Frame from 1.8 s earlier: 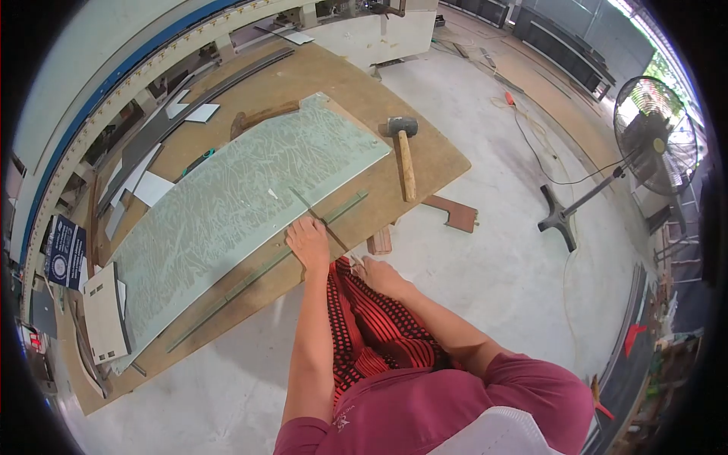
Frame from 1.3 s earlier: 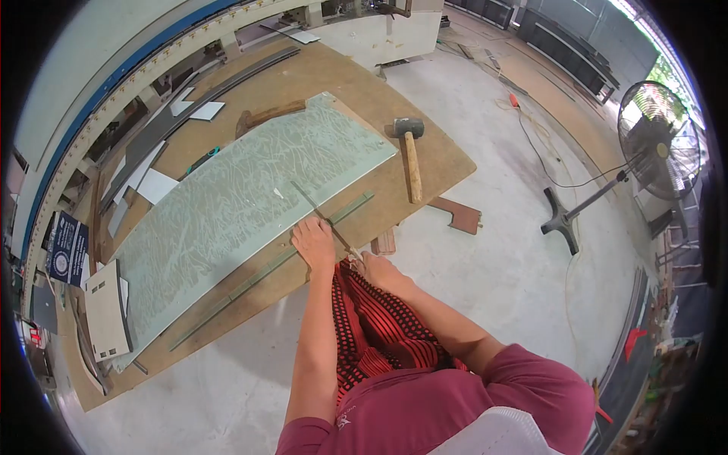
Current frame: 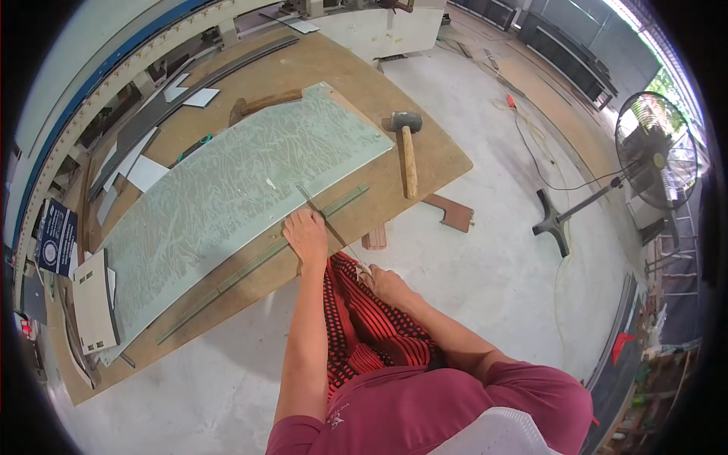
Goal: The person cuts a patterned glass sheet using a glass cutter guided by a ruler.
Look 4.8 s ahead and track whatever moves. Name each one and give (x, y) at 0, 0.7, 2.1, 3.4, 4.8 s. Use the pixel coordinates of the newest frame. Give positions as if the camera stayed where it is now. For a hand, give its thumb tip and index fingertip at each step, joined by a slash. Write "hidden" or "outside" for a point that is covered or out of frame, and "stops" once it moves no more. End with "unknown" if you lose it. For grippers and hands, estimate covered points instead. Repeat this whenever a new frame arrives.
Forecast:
thin-bladed hand saw with cloth-wrapped handle: (339, 238) (331, 227) (329, 225) (329, 224) (365, 230)
right hand: (362, 275)/(372, 274) (354, 260)/(363, 262) (353, 259)/(362, 259) (353, 261)/(363, 260) (384, 271)/(386, 269)

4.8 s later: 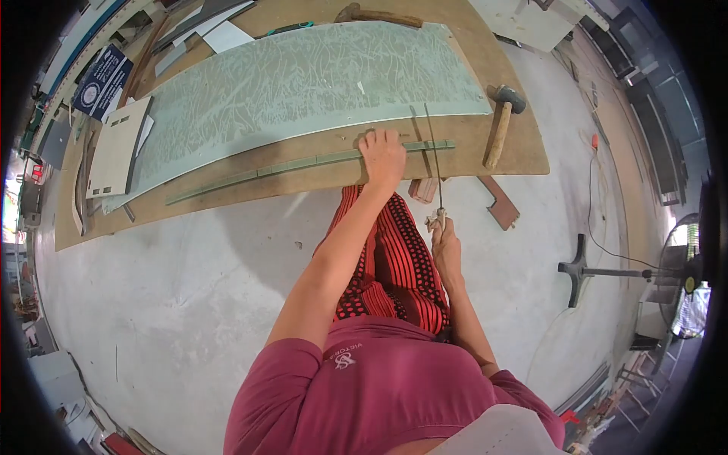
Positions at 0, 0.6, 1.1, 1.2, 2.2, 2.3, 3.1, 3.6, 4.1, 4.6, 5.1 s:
thin-bladed hand saw with cloth-wrapped handle: (438, 174) (430, 179) (428, 180) (427, 169) (426, 166) (425, 161) (426, 170) stops
left hand: (401, 142)/(395, 138) (415, 142)/(407, 140) stops

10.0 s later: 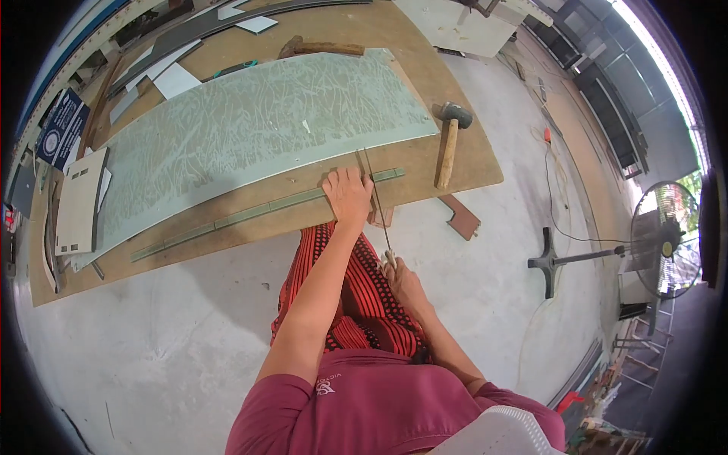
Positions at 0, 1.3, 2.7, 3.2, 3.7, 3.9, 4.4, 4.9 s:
thin-bladed hand saw with cloth-wrapped handle: (381, 214) (378, 201) (374, 188) (375, 190) (375, 191) (380, 212) stops
right hand: (388, 261)/(392, 261) (387, 252)/(393, 253) (382, 237)/(389, 240) (383, 239)/(390, 242) (382, 240)/(389, 241) (386, 258)/(394, 260) stops

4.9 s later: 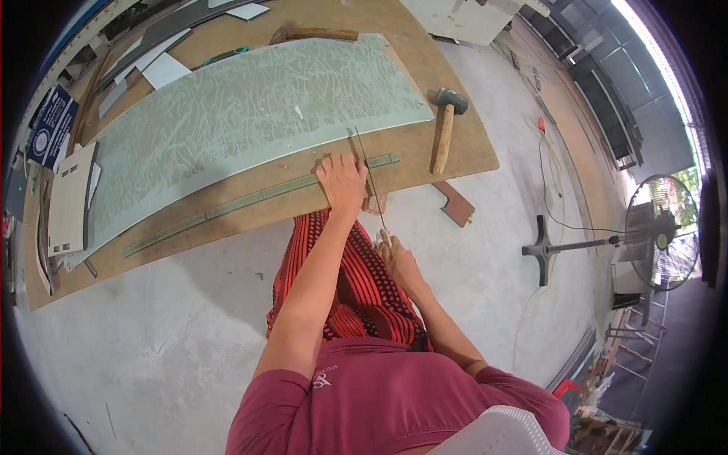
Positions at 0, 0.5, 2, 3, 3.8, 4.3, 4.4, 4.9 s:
thin-bladed hand saw with cloth-wrapped handle: (375, 195) (375, 192) (372, 183) (371, 177) (374, 191) (374, 191) (370, 173) (371, 176)
right hand: (383, 242)/(389, 244) (383, 240)/(388, 242) (381, 234)/(387, 235) (379, 225)/(386, 228) (384, 237)/(390, 238) (381, 238)/(387, 239) (379, 223)/(385, 223) (381, 224)/(386, 226)

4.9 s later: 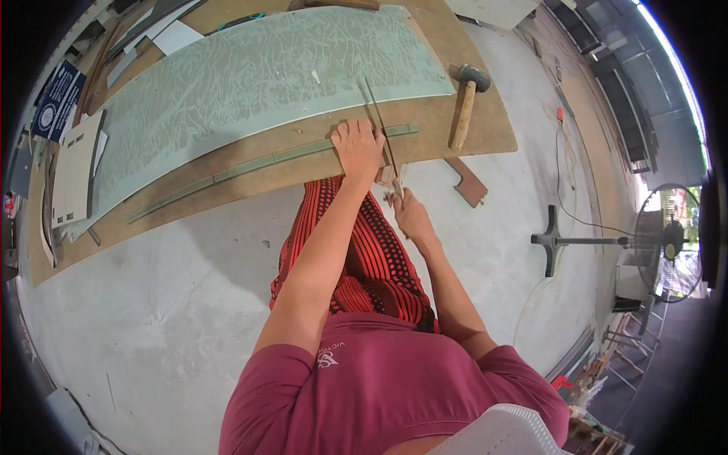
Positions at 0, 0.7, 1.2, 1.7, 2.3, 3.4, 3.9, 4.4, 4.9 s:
thin-bladed hand saw with cloth-wrapped handle: (388, 146) (390, 148) (388, 146) (388, 147) (392, 161) stops
right hand: (395, 195)/(400, 198) (394, 197)/(397, 201) (393, 197)/(397, 203) (392, 198)/(395, 204) (393, 208)/(396, 213) stops

